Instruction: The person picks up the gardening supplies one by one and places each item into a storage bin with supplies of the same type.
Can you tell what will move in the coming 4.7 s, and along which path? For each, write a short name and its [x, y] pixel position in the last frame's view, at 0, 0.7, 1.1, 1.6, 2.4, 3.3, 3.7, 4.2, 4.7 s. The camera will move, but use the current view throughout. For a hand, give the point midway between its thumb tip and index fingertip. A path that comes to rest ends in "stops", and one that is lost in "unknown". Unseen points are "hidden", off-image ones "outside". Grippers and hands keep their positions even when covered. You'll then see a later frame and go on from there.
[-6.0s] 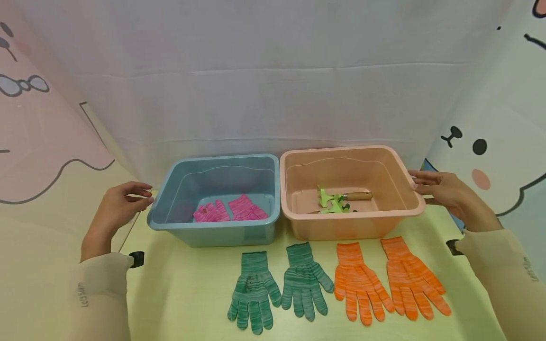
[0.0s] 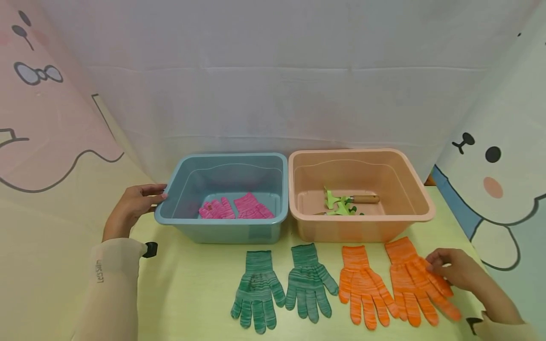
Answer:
orange knit glove: [418, 280] [416, 277] [405, 277] [395, 278] [373, 271] [345, 262] [334, 259] [321, 251] [308, 239]
right hand: [426, 266] [418, 262] [408, 268] [399, 273] [382, 267] [352, 255] [343, 251] [332, 245] [321, 233]

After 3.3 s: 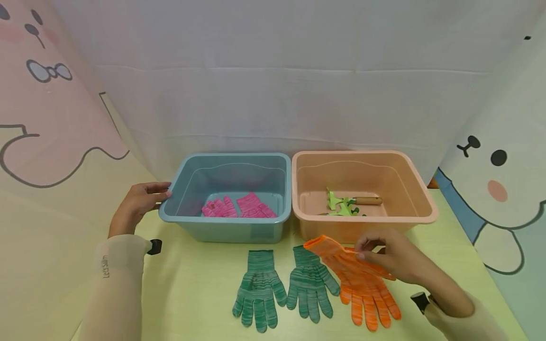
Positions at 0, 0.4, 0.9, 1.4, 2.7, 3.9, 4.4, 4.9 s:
orange knit glove: [346, 262] [335, 259] [322, 251] [310, 239] [285, 212] [266, 188] [259, 177] [252, 175]
right hand: [354, 256] [345, 252] [333, 245] [322, 233] [299, 204] [280, 175] [270, 165] [261, 164]

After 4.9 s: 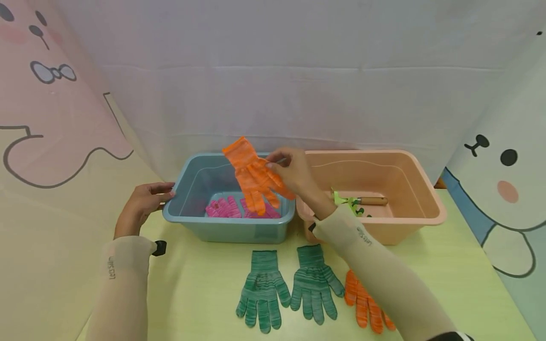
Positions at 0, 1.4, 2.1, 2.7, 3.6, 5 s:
orange knit glove: [255, 175] [254, 210] stops
orange knit glove: [363, 297] [363, 297] [363, 297] [363, 297] [363, 297] [368, 286]
right hand: [264, 164] [300, 177] [344, 201] [369, 224] [378, 260] [376, 279]

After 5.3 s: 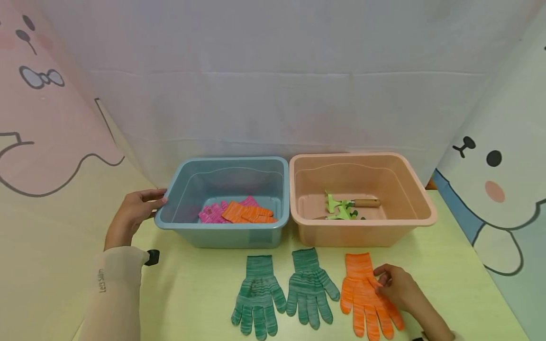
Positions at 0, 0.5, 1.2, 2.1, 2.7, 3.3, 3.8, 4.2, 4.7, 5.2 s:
orange knit glove: [366, 294] [365, 291] [365, 284] [356, 276] [342, 267] [331, 259] [324, 250] [316, 241] [306, 231] [294, 221]
right hand: [373, 284] [371, 280] [368, 274] [356, 269] [342, 259] [332, 252] [325, 242] [319, 234] [311, 224] [302, 212]

